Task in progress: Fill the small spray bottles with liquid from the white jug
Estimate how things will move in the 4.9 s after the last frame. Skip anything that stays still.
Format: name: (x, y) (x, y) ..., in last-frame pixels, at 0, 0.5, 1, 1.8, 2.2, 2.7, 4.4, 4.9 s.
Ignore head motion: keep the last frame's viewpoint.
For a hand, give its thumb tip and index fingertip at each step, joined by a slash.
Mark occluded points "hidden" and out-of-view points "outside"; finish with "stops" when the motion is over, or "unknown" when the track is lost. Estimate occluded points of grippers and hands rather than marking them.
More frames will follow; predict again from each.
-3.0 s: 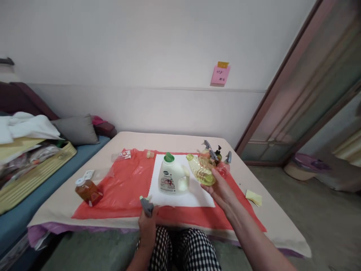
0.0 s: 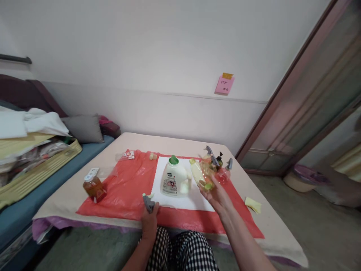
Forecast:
ribbed yellow spray bottle: (201, 175) (206, 200) (195, 204) (190, 220) (185, 226) (180, 225) (155, 161) (154, 158)
grey spray head with pale green trigger: hidden (136, 190) (159, 192) (158, 195) (151, 202) (152, 198) (154, 150) (154, 148)
right hand: (208, 175)/(205, 174) (218, 203)/(218, 192) (205, 213)/(208, 194) (203, 230)/(201, 203) (195, 244)/(195, 209) (195, 229)/(187, 214) (211, 206)/(209, 205) (222, 174)/(231, 172)

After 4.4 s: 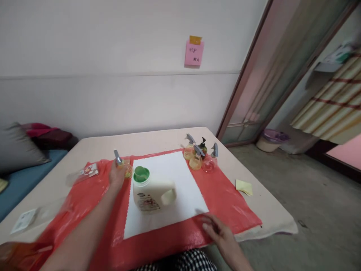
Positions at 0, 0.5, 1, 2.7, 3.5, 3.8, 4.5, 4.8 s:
clear pink spray bottle: (209, 163) (211, 163) (215, 178) outside outside outside (173, 181) (168, 170)
grey spray head with pale green trigger: (215, 151) (215, 150) (232, 160) hidden hidden hidden outside outside
left hand: (127, 166)/(119, 159) (121, 202)/(109, 196) (159, 252)/(152, 232) outside outside outside outside (72, 264)/(76, 263)
right hand: (203, 222)/(200, 214) (208, 165)/(216, 159) (218, 171)/(221, 167) outside outside outside (185, 186)/(183, 171) (175, 171)/(174, 159)

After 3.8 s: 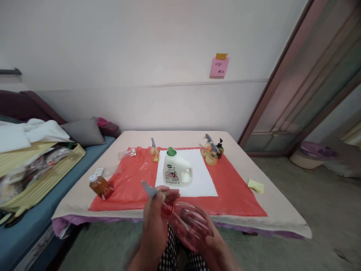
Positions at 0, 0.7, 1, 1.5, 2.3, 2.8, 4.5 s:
clear pink spray bottle: (189, 224) (191, 159) (188, 151) (180, 143) (176, 140) hidden (183, 201)
grey spray head with pale green trigger: (151, 191) (126, 188) (129, 186) (128, 184) (120, 186) (124, 190) (148, 188)
left hand: (160, 190)/(164, 188) (136, 184)/(138, 183) (138, 185)/(141, 183) (140, 184)/(144, 183) (136, 186)/(139, 185) (138, 188)/(141, 186) (160, 184)/(166, 180)
right hand: (209, 237)/(193, 204) (201, 158)/(201, 152) (196, 149)/(196, 144) (182, 143)/(186, 133) (177, 142)/(180, 129) unknown

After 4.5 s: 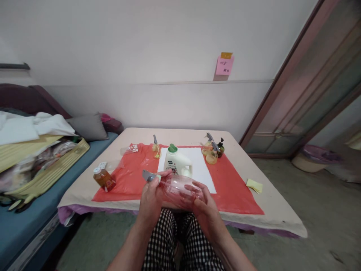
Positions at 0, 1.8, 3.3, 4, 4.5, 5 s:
clear pink spray bottle: (182, 191) (179, 197) (177, 197) (176, 195) (170, 197) (165, 195)
grey spray head with pale green trigger: (150, 177) hidden (152, 167) (152, 167) (148, 166) (148, 165)
right hand: (195, 199)/(194, 184) (189, 199)/(180, 192) (188, 205)/(184, 191) (181, 203)/(181, 189) (178, 195)/(175, 188) (174, 183)/(165, 184)

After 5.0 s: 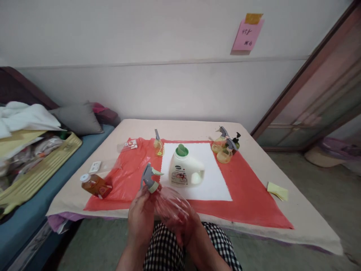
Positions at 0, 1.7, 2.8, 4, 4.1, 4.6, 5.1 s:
clear pink spray bottle: (173, 211) (152, 161) stops
grey spray head with pale green trigger: (149, 178) (148, 147) stops
round yellow spray bottle: (225, 155) (231, 167) outside outside outside (213, 185) (204, 156)
grey spray head with peach trigger: (231, 144) (246, 154) outside (148, 257) (134, 241) (119, 203) (123, 207)
left hand: (150, 191)/(152, 187) (164, 196)/(155, 185) outside (183, 256)/(186, 261) (179, 245)/(173, 241) (132, 190)/(138, 191) (137, 198)/(137, 196)
right hand: (187, 205)/(172, 199) (233, 162)/(237, 161) outside outside/(212, 270) outside/(214, 260) (235, 203)/(227, 178) (212, 159)/(211, 144)

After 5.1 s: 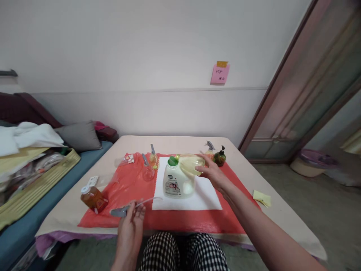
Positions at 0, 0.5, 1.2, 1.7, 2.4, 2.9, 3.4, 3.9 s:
round yellow spray bottle: (192, 165) (189, 158) (179, 150) (178, 149) (194, 175) (192, 199) (185, 223) (185, 236)
grey spray head with peach trigger: (121, 212) (120, 213) (117, 215) (116, 215) (118, 209) (121, 203) (143, 210) (145, 209)
left hand: (134, 204)/(134, 202) (132, 206)/(132, 205) (128, 209)/(129, 208) (127, 209)/(128, 208) (132, 201)/(133, 199) (134, 195)/(136, 193) (172, 215)/(167, 201) (161, 210)/(168, 202)
right hand: (195, 166)/(196, 155) (190, 163)/(192, 148) (178, 153)/(181, 139) (176, 153)/(178, 137) (201, 172)/(199, 176) (204, 195)/(197, 191) (198, 233)/(196, 205) (196, 252)/(196, 220)

